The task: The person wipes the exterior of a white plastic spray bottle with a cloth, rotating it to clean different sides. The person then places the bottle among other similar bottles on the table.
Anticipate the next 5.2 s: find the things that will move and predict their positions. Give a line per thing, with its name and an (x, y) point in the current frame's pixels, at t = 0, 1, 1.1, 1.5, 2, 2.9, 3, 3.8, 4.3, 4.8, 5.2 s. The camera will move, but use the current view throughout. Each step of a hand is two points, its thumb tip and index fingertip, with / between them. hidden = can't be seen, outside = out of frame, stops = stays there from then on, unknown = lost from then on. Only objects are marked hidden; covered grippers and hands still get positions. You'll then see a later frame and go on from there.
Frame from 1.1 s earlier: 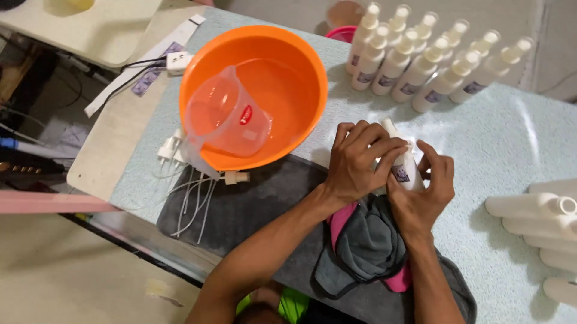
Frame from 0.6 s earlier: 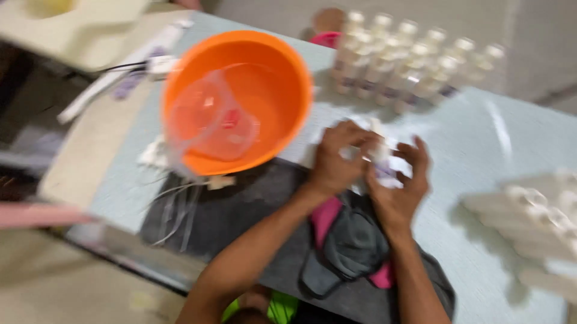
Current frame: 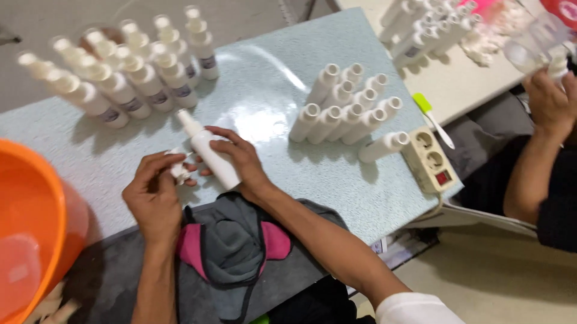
white plastic spray bottle: (211, 151) (238, 139) (236, 140) (233, 141) (237, 138) (234, 139) (233, 139) (231, 141) (231, 136) (223, 132) (224, 133)
small crumpled white wiping cloth: (179, 169) (227, 171) (218, 166) (218, 167) (208, 167) (215, 167) (222, 170) (208, 166) (195, 166) (204, 166) (207, 167)
left hand: (169, 163)/(177, 157) (232, 175)/(223, 169) (226, 170)/(214, 166) (224, 172)/(218, 169) (213, 166)/(208, 170) (218, 169)/(212, 171) (224, 169)/(218, 173) (213, 162)/(206, 169) (200, 163)/(193, 169) (210, 167)/(202, 165) (217, 168)/(206, 167)
right hand: (211, 142)/(205, 128) (237, 117)/(223, 131) (225, 124)/(216, 135) (231, 122)/(199, 144) (225, 129)/(219, 135) (225, 127)/(207, 138) (229, 125)/(221, 136) (224, 127)/(217, 134) (226, 126)/(217, 133) (227, 120)/(213, 128) (218, 127)/(213, 130)

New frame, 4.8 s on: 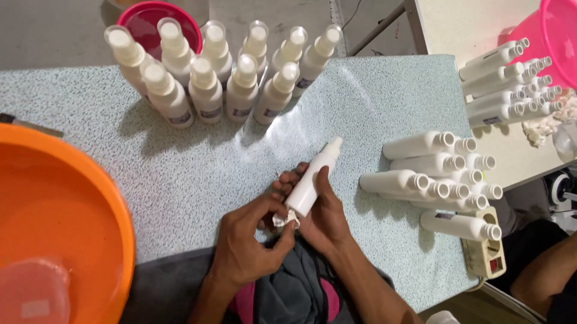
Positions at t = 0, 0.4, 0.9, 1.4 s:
right hand: (322, 169)/(299, 171) (311, 176)/(299, 173) (310, 176)/(300, 176) (327, 167)/(304, 170)

